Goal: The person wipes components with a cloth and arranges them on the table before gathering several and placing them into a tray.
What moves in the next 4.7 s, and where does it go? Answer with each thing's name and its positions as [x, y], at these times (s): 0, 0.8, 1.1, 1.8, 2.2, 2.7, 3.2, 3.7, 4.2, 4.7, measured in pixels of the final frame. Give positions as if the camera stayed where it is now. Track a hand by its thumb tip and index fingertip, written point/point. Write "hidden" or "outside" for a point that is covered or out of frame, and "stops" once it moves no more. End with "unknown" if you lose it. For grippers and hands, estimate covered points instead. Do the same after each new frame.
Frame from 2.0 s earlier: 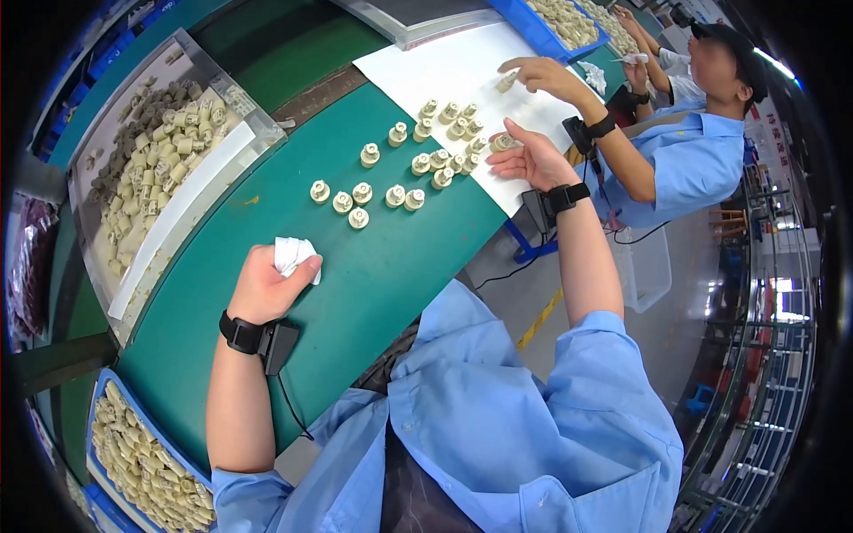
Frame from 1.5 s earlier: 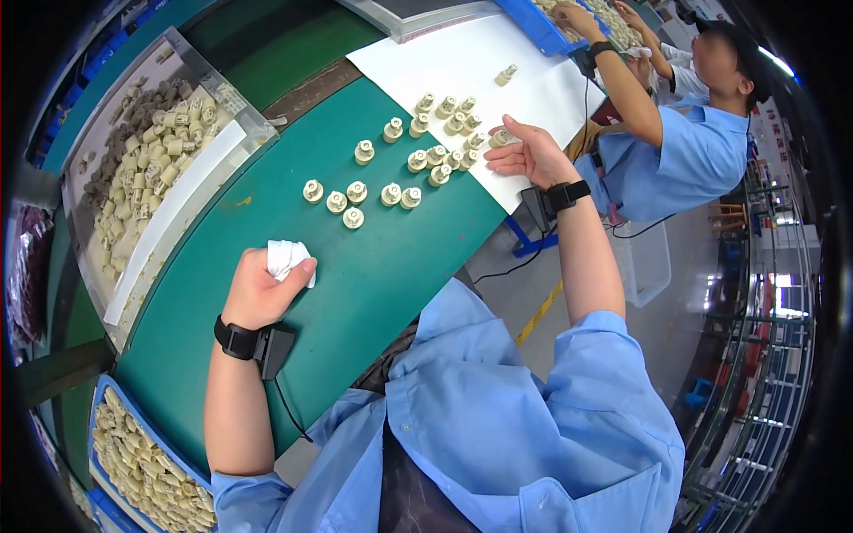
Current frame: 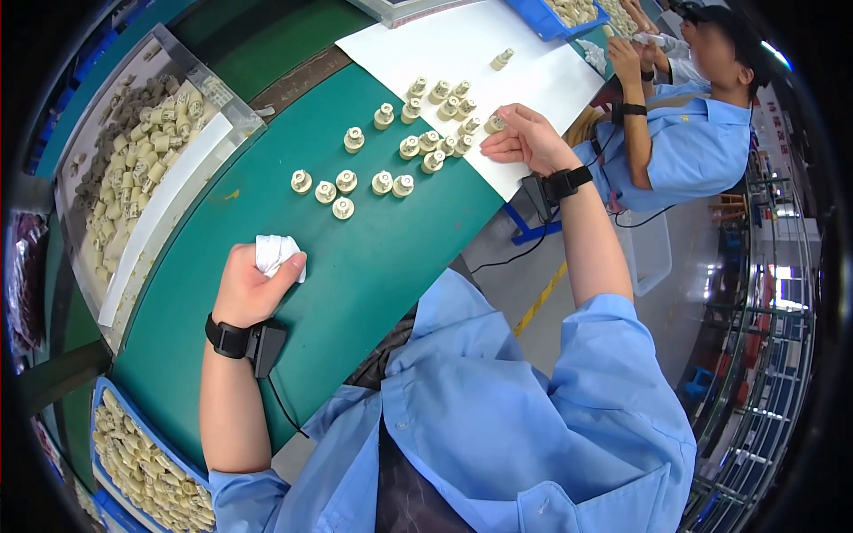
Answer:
cream plastic component: [494, 124] [488, 99] stops
cream plastic component: [501, 59] [501, 59] [501, 61] [498, 131] [499, 131] [499, 133] [506, 126] [483, 114] stops
cream plastic component: hidden hidden hidden hidden hidden [514, 74] [514, 74] [514, 74] [507, 109] [498, 120]
right hand: [502, 108]/[494, 116] [508, 65]/[505, 85] [509, 44]/[499, 63] [506, 109]/[493, 132] [506, 111]/[493, 131] [501, 115]/[494, 129] [510, 106]/[503, 118] [514, 60]/[509, 78] [519, 84]/[510, 103] [504, 98]/[499, 116]

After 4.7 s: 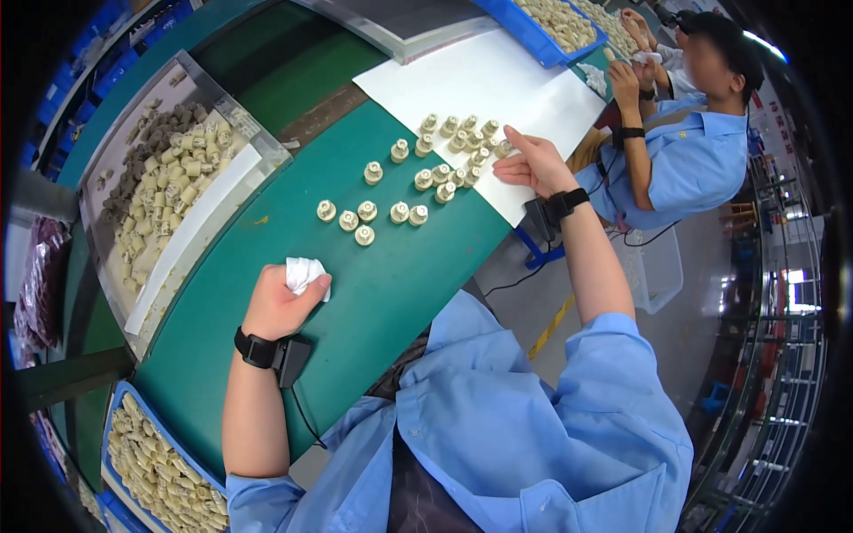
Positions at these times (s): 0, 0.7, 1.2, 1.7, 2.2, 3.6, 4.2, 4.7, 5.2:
cream plastic component: hidden hidden hidden hidden [526, 94] [526, 94] [524, 97] [521, 95] [505, 134]
right hand: [507, 127]/[504, 143] [509, 128]/[503, 139] [509, 132]/[501, 142] [504, 132]/[498, 145] [539, 106]/[528, 119] [529, 76]/[528, 100] [527, 80]/[528, 102] [525, 79]/[524, 94] [501, 119]/[501, 134]

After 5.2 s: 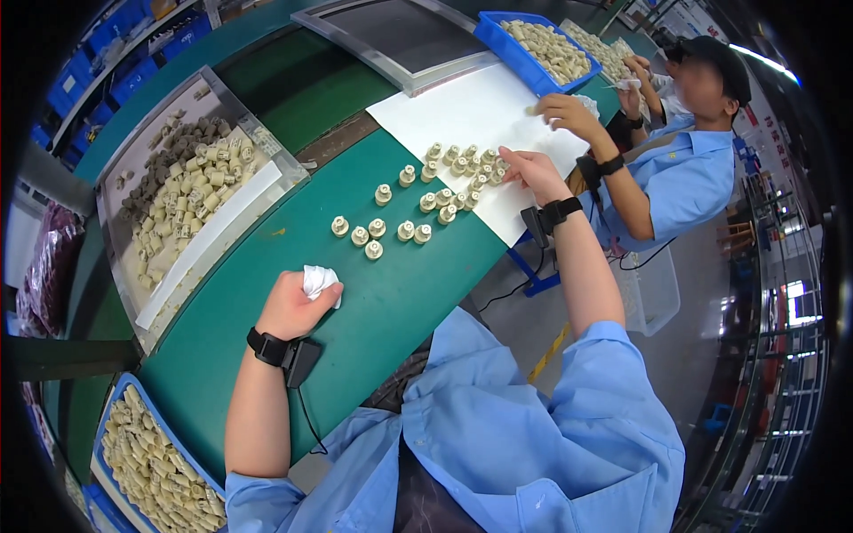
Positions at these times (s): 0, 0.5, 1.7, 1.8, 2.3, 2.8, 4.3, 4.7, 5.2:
cream plastic component: hidden [514, 129] [522, 137] [528, 156] [501, 185] stops
right hand: [500, 151]/[500, 165] [519, 119]/[514, 140] [528, 120]/[521, 135] [531, 138]/[524, 152] [508, 165]/[504, 182] [545, 164]/[540, 145] [530, 162]/[525, 148] [526, 143]/[535, 150] [525, 140]/[528, 141]

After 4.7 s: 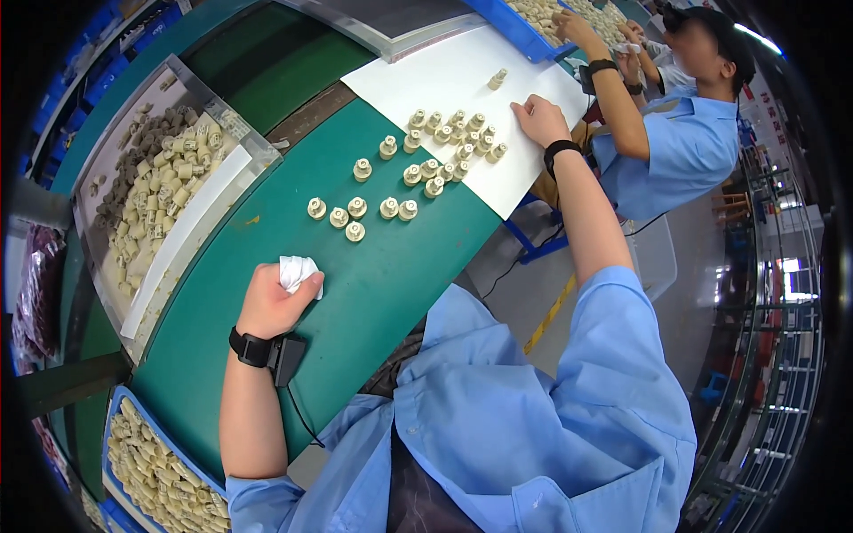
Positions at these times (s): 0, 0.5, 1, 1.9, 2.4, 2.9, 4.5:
right hand: [517, 106]/[526, 113] [515, 103]/[519, 104] [519, 102]/[522, 108] [515, 104]/[517, 106] [516, 104]/[520, 104] [515, 103]/[517, 102] [529, 96]/[533, 96]

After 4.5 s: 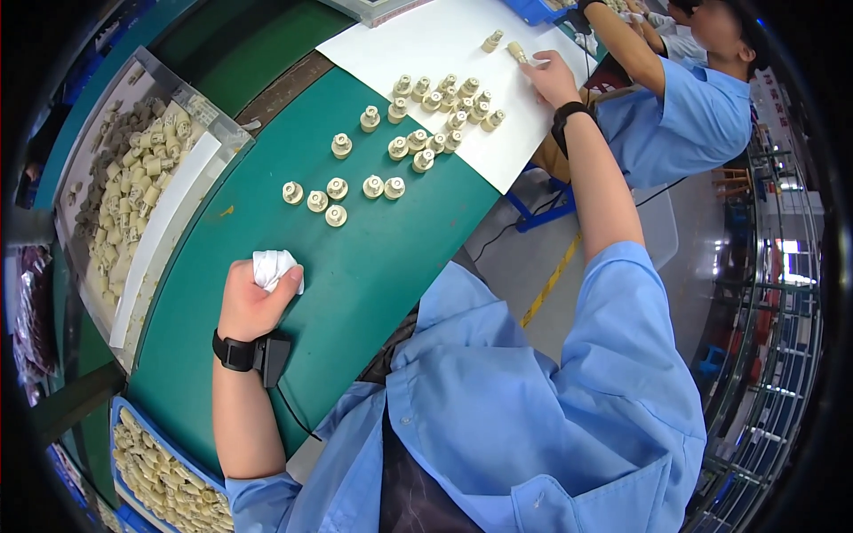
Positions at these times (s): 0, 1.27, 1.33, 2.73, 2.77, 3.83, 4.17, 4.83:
cream plastic component: [517, 53] [506, 90] [507, 88] [498, 97] stops
right hand: [527, 60]/[531, 60] [513, 63]/[512, 77] [510, 65]/[505, 83] [502, 80]/[496, 91] [503, 82]/[497, 93] [496, 26]/[501, 56] [488, 29]/[501, 58] [491, 10]/[508, 41]

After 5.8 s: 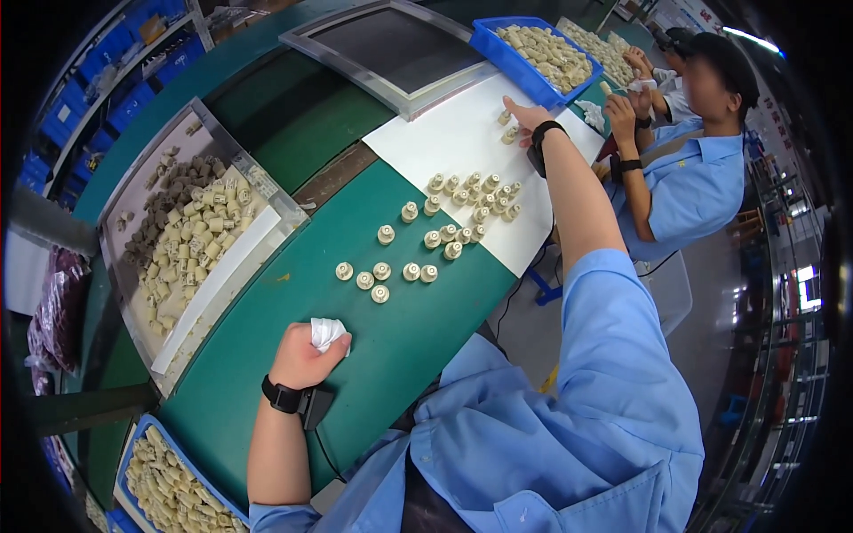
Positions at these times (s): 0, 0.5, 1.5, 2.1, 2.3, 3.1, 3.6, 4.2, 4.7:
cream plastic component: [510, 135] [494, 119] [369, 213] stops
cream plastic component: [505, 116] [486, 101] [353, 215] stops
cream plastic component: hidden hidden hidden [503, 130] [503, 130] [503, 130] [501, 134] [500, 131] [400, 182]
left hand: [347, 339]/[338, 349] [347, 332]/[341, 342] [352, 331]/[347, 337] [339, 326]/[338, 323] [347, 331]/[343, 317] [344, 336]/[341, 326] [348, 337]/[344, 330] [349, 333]/[347, 325] [354, 332]/[353, 323]
right hand: [498, 98]/[519, 123] [476, 107]/[482, 105] [370, 206]/[366, 183] [502, 237]/[498, 250] [546, 180]/[538, 190] [503, 110]/[510, 126] [501, 114]/[511, 127] [502, 110]/[506, 120] [421, 155]/[424, 146]

